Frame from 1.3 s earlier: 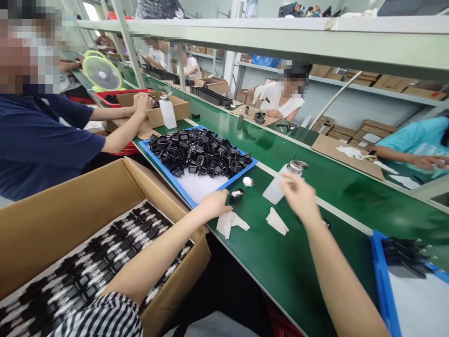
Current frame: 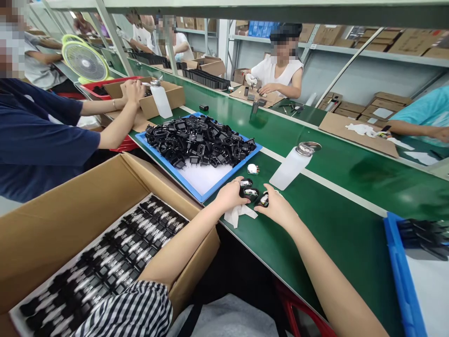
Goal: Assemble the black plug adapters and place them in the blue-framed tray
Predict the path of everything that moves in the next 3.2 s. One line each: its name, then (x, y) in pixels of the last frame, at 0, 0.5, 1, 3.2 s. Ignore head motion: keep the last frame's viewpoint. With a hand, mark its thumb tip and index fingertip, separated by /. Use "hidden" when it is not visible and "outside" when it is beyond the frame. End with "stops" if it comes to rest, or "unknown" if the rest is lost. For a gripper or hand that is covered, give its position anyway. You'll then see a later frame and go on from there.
black adapter body: (250, 194) (248, 191) (244, 193) (240, 200)
large white wiping cloth: (239, 214) (239, 214) (239, 214) (257, 179)
left hand: (249, 201)/(244, 178) (246, 199)/(241, 185) (244, 197)/(243, 186) (246, 189)/(241, 183)
right hand: (256, 207)/(262, 186) (254, 206)/(261, 182) (262, 205)/(267, 189) (256, 173)/(252, 175)

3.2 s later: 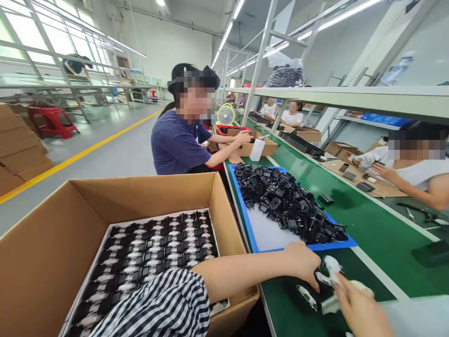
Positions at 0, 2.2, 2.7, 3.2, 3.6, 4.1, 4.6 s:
black adapter body: (307, 298) (307, 298) (307, 298) (307, 298) (307, 298) (308, 296) (302, 289)
black adapter body: (326, 199) (384, 250) (428, 277) outside (334, 291) (324, 287) (324, 287)
large white wiping cloth: (340, 286) hidden hidden outside outside outside (340, 308)
left hand: (318, 287)/(311, 271) (320, 288)/(323, 266) (320, 287)/(324, 267) (313, 275)/(323, 264) (294, 259)/(302, 255) (300, 307)/(304, 284) (301, 307)/(300, 290)
right hand: (343, 277)/(331, 272) (376, 242)/(384, 236) unknown

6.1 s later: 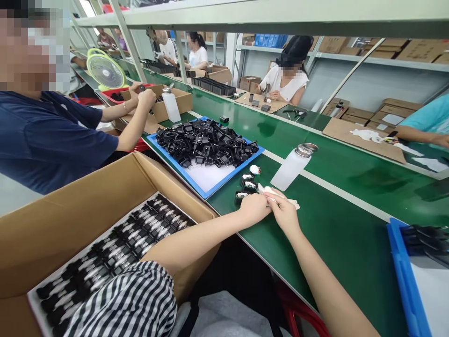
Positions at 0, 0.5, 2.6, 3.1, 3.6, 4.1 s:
large white wiping cloth: (275, 195) (284, 200) hidden hidden (319, 201) (319, 201)
black two-pin plug cap: hidden hidden (229, 163) (262, 163) (255, 165) (252, 168)
left hand: (271, 205)/(263, 202) (269, 208)/(261, 202) (231, 171)/(226, 158) (249, 171)/(247, 159) (230, 203)/(230, 189) (220, 171)/(222, 159)
right hand: (271, 198)/(263, 194) (291, 196)/(283, 195) (264, 187)/(260, 177) (256, 163)/(259, 160) (255, 168)/(254, 164) (253, 171)/(249, 167)

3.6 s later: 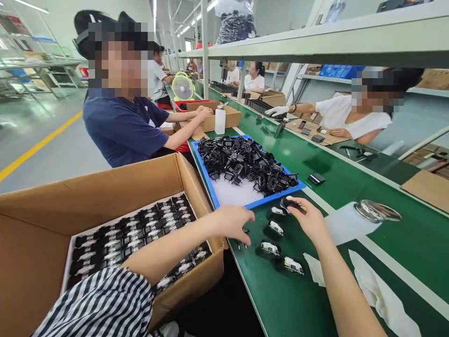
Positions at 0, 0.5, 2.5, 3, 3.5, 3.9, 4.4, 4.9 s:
black adapter body: (316, 179) (316, 179) (316, 179) outside outside (361, 254) (303, 240) hidden
black two-pin plug cap: (290, 204) (285, 205) (283, 214) (282, 212) (280, 211) (279, 209) (280, 211) hidden
black two-pin plug cap: (243, 237) hidden (238, 192) (238, 192) (238, 192) (238, 192) (239, 192) (280, 211)
left hand: (247, 238)/(251, 219) (246, 196)/(252, 183) (282, 215)/(286, 212) (278, 219)/(283, 210) (278, 220)/(282, 208) (268, 217)/(273, 209) (233, 195)/(238, 189) (265, 213)/(271, 216)
right hand: (289, 207)/(288, 201) (286, 209)/(282, 203) (280, 216)/(280, 215) (427, 238)/(442, 241) outside (327, 246)/(343, 232) (301, 234)/(312, 225) (276, 215)/(271, 208)

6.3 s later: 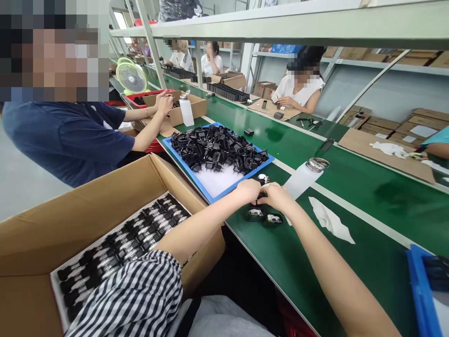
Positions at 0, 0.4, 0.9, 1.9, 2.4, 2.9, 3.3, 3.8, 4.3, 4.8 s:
black adapter body: (259, 185) (259, 185) (265, 171) (261, 180) (258, 173) (253, 179) (254, 180) (255, 184) stops
black two-pin plug cap: hidden (259, 181) (268, 166) (269, 174) (260, 171) (253, 177) (254, 178) stops
black two-pin plug cap: hidden hidden hidden hidden hidden hidden hidden (219, 165) (262, 206) (257, 209)
left hand: (253, 205)/(255, 198) (252, 191)/(255, 180) (261, 175)/(262, 162) (237, 173)/(246, 168) (217, 164)/(226, 160) (252, 185)/(249, 181) (252, 186)/(249, 181) (220, 170)/(221, 165) (259, 208)/(256, 200) (256, 218)/(256, 209)
right hand: (258, 200)/(258, 194) (266, 191)/(261, 181) (262, 182)/(264, 170) (262, 187)/(267, 173) (256, 179)/(258, 172) (256, 184)/(253, 179) (255, 185)/(252, 181) (274, 180)/(268, 168) (259, 215)/(256, 200) (257, 218)/(256, 206)

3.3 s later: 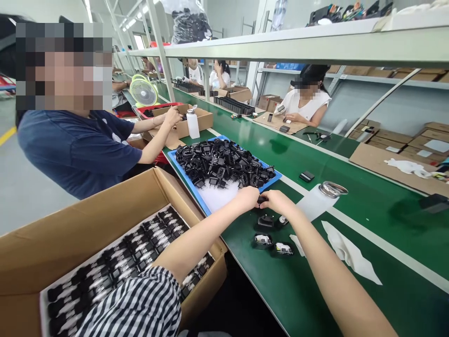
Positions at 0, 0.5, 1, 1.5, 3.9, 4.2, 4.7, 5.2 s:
black adapter body: (262, 241) (262, 241) (262, 241) (265, 239) (295, 259) (252, 239) (251, 243) (251, 243)
black two-pin plug cap: hidden (224, 182) (271, 234) (265, 234) hidden hidden hidden hidden
black two-pin plug cap: hidden hidden hidden hidden hidden (214, 180) (229, 194) (235, 215)
left hand: (259, 206)/(256, 200) (225, 187)/(226, 182) (269, 238)/(264, 227) (264, 246)/(263, 234) (196, 188)/(200, 183) (212, 187)/(214, 178) (226, 199)/(228, 188) (228, 215)/(236, 210)
right hand: (261, 205)/(259, 200) (284, 203)/(277, 189) (268, 244)/(264, 226) (265, 245)/(263, 231) (284, 261)/(287, 239) (240, 244)/(249, 232) (271, 225)/(266, 207) (301, 234)/(297, 225)

